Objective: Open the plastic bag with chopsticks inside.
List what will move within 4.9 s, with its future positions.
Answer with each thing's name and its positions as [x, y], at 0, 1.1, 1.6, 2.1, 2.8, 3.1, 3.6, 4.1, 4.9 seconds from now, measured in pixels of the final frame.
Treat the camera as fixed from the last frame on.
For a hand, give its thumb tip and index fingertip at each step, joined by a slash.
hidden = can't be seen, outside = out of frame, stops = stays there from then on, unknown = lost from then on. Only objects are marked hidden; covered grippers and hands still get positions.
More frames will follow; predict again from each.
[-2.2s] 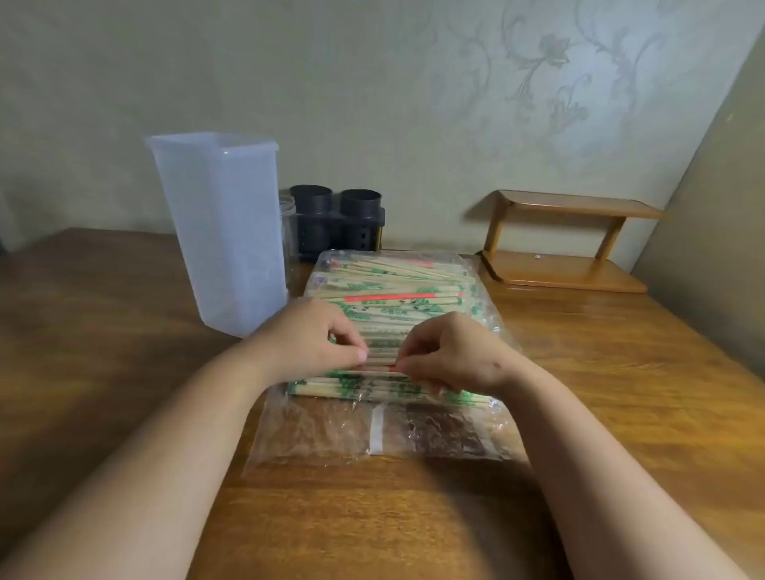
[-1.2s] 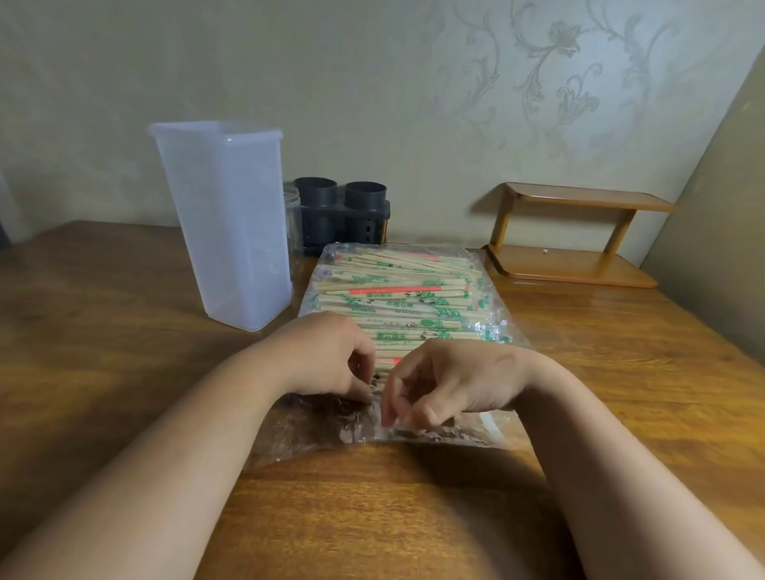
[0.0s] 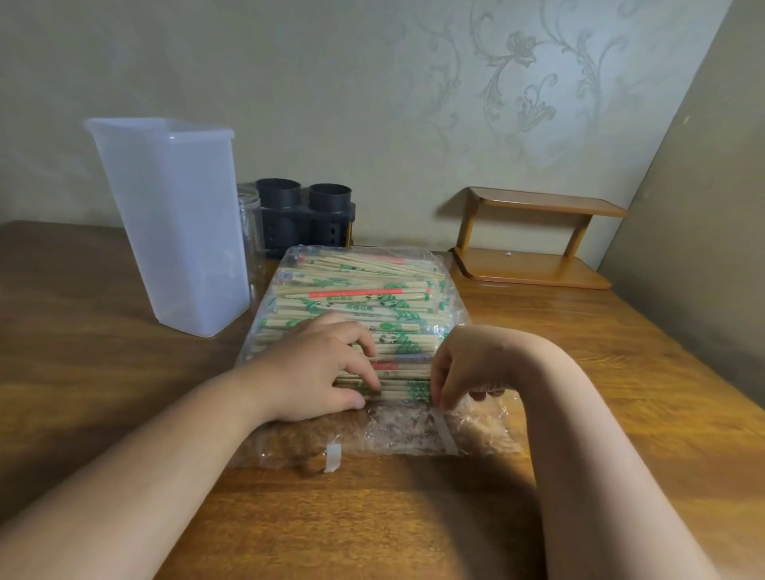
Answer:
clear plastic bag of chopsticks: [365, 335] [361, 333] [350, 331] [350, 327] [397, 321] [405, 312] [405, 291] [401, 299] [391, 297]
left hand: [374, 396]/[387, 388] [369, 400]/[379, 388] [304, 401]/[313, 361] [301, 370]/[308, 341] [352, 345]/[377, 318] [362, 333]/[382, 305] [354, 305]/[366, 283] [350, 324]/[350, 308] [331, 290]/[334, 297]
right hand: [444, 408]/[437, 405] [426, 411]/[422, 417] [379, 389]/[376, 358] [375, 373]/[366, 337] [429, 376]/[417, 352] [440, 348]/[420, 332] [441, 312]/[416, 298] [405, 331]/[392, 330] [363, 337]/[336, 326]

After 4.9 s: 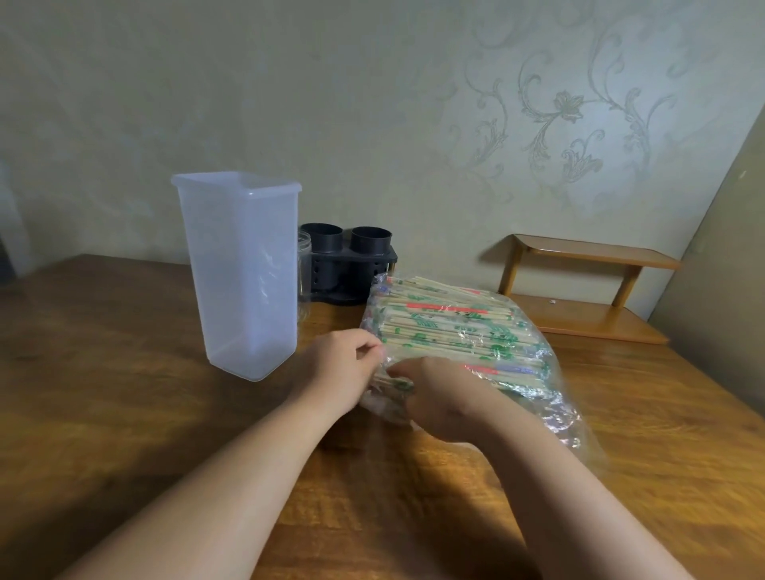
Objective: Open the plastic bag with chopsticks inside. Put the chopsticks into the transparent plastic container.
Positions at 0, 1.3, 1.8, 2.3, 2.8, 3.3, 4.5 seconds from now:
tall translucent plastic container: [244, 274] [244, 274] [242, 274] [281, 262] [308, 303] [314, 300] [317, 298]
bunch of wrapped chopsticks: hidden [484, 402] [507, 392] [478, 333] [536, 294] [456, 313] [345, 324]
left hand: [383, 340]/[385, 346] [319, 295]/[303, 260] [279, 282]/[168, 240] [300, 302]/[207, 232] [311, 340]/[307, 253] [322, 343]/[315, 249] [325, 342]/[312, 248]
right hand: [417, 392]/[386, 378] [420, 386]/[417, 372] [412, 359]/[422, 360] [435, 317]/[452, 319] [545, 258]/[519, 276] [481, 288]/[485, 291] [447, 308]/[439, 305]

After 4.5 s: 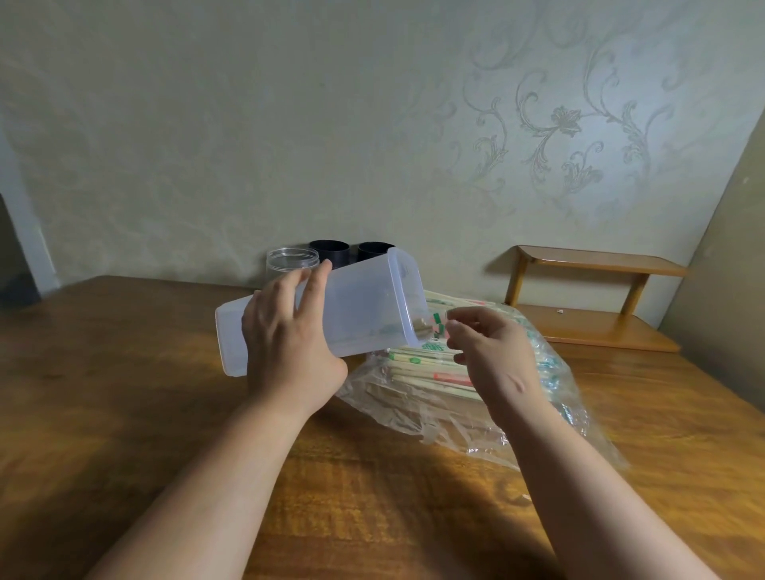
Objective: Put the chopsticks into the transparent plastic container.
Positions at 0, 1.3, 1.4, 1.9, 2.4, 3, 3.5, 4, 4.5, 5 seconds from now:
bunch of wrapped chopsticks: hidden hidden hidden hidden hidden [490, 410] [493, 399] [509, 406] [519, 364] [463, 317]
right hand: [452, 321]/[444, 317] [435, 397]/[414, 363] [431, 399]/[418, 365] [427, 392]/[414, 374] [431, 390]/[416, 367] [430, 394]/[424, 393] [437, 379]/[422, 370] [412, 378]/[422, 374] [422, 347]/[447, 357] [448, 314]/[439, 309]

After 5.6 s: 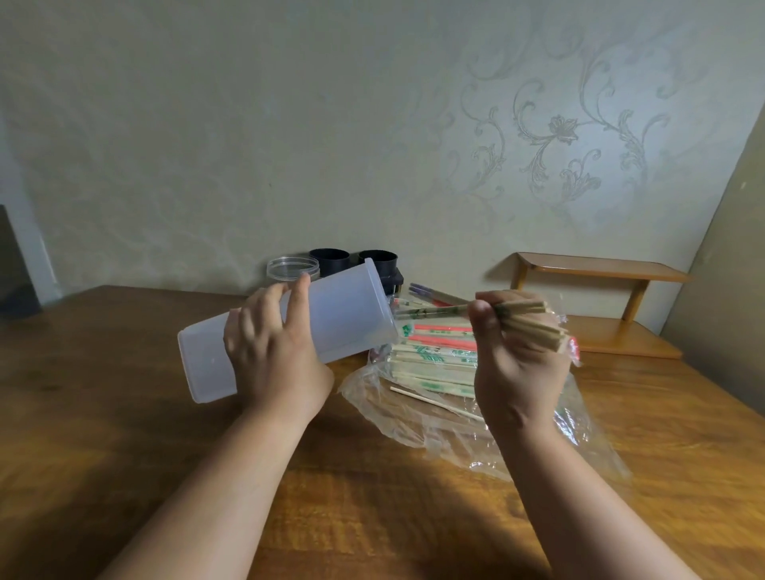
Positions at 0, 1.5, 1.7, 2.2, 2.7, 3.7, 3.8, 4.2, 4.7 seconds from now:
tall translucent plastic container: [292, 332] [318, 326] [314, 327] stops
bunch of wrapped chopsticks: [484, 317] [357, 345] hidden hidden hidden hidden hidden hidden hidden
bunch of wrapped chopsticks: hidden hidden hidden hidden hidden [476, 421] [477, 421] [486, 408] [512, 352]
left hand: [311, 366]/[297, 278] [334, 365]/[316, 275] [330, 363]/[311, 274] [331, 363]/[311, 276] [328, 362]/[311, 274] [327, 363]/[312, 274] [330, 363]/[313, 274] [330, 361]/[310, 273] [323, 357]/[313, 271]
right hand: [484, 294]/[482, 297] [441, 326]/[433, 324] [456, 339]/[443, 334] [438, 411]/[415, 383] [433, 401]/[422, 392] [436, 407]/[423, 406] [436, 412]/[428, 407] [435, 381]/[429, 379] [441, 346]/[463, 357]

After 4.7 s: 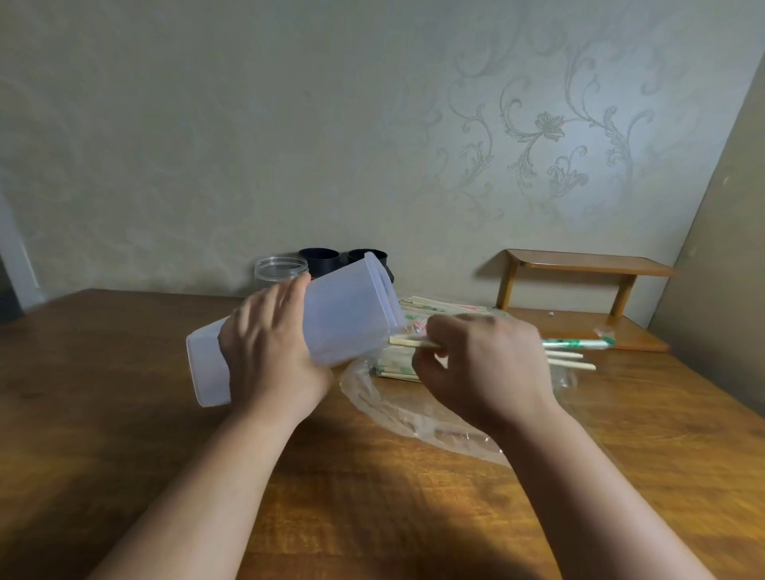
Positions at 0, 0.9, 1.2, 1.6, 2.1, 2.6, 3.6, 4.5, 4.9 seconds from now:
tall translucent plastic container: [298, 328] [297, 330] [313, 328] [315, 327] [314, 329] [305, 327] stops
bunch of wrapped chopsticks: [500, 348] [464, 329] [427, 333] [391, 341] [349, 347] hidden hidden hidden hidden
left hand: [311, 357]/[300, 271] [308, 358]/[303, 275] [322, 366]/[314, 275] [322, 367]/[318, 275] [323, 366]/[315, 276] [320, 365]/[303, 273] stops
right hand: [429, 344]/[451, 354] [490, 293]/[465, 318] [449, 299]/[460, 318] [447, 314]/[447, 312] [434, 316]/[442, 311] [436, 349]/[430, 353] [412, 387]/[396, 375] [424, 381]/[419, 373] [422, 384]/[431, 379]

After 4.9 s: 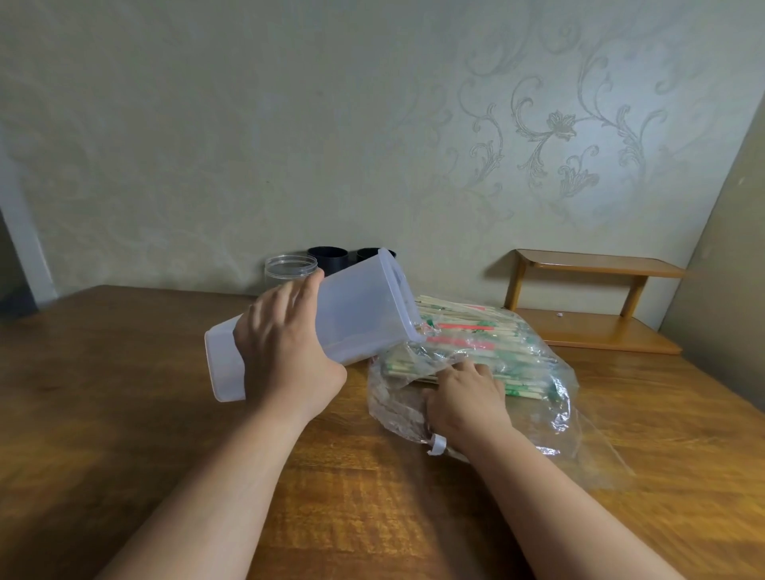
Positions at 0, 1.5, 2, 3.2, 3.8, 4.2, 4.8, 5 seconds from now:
bunch of wrapped chopsticks: hidden [474, 401] [476, 404] [485, 413] [510, 409] [508, 360] [492, 305] [502, 309]
right hand: [431, 383]/[439, 378] [424, 390]/[428, 392] [424, 392]/[421, 390] [434, 409]/[425, 399] [421, 362]/[430, 366] [428, 348]/[448, 355] [466, 294]/[471, 284] [501, 280]/[488, 287]

